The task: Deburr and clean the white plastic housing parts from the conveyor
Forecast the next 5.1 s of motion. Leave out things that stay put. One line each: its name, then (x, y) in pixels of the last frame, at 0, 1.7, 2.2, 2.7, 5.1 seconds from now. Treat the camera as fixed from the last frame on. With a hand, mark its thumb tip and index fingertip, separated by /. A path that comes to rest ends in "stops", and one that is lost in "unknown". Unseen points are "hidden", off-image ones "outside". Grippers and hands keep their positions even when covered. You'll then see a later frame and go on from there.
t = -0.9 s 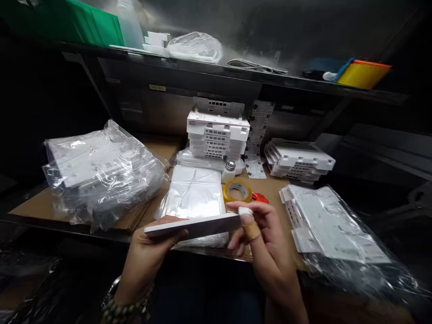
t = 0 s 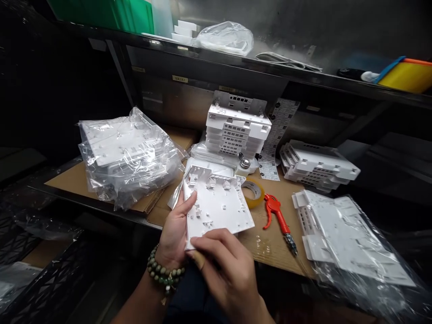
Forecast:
white plastic housing: (216, 205) hidden hidden (217, 237) hidden
small white wipe: (191, 245) (268, 219) (285, 210) (283, 205) hidden
right hand: (198, 252)/(194, 242) (270, 226)/(268, 221) (290, 217)/(289, 210) (282, 207)/(281, 204) unknown

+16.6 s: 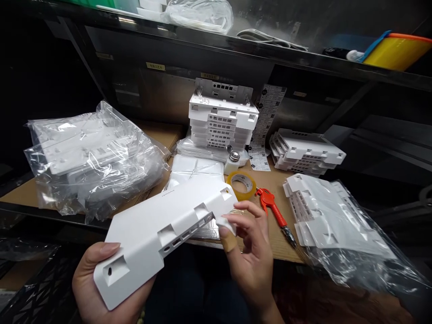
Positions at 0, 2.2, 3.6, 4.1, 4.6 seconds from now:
white plastic housing: hidden (177, 227) hidden (189, 228) (197, 229)
small white wipe: (223, 222) (241, 222) (286, 232) (272, 219) (267, 213)
right hand: (223, 232)/(222, 224) (239, 229)/(241, 223) (290, 234)/(285, 229) (276, 219)/(270, 212) (268, 214)/(261, 210)

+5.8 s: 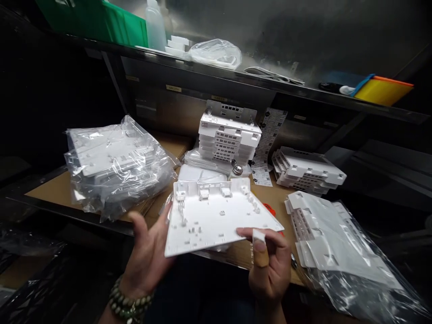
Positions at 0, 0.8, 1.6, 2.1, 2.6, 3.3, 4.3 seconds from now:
white plastic housing: (217, 216) (197, 211) hidden hidden (193, 240) (198, 240) (169, 249)
small white wipe: (259, 236) (189, 255) (246, 221) (260, 204) (258, 200) (197, 206) (244, 200)
left hand: (152, 208)/(176, 190) (175, 203)/(173, 191) unknown
right hand: (257, 241)/(256, 234) (188, 268)/(181, 261) (254, 231)/(249, 225) (269, 210)/(266, 203) (264, 205)/(260, 201) (209, 216)/(202, 207) (272, 221)/(274, 219)

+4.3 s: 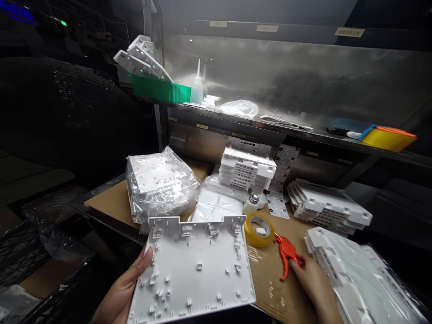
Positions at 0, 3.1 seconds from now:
right hand: (292, 259)/(294, 257) (294, 249)/(301, 243)

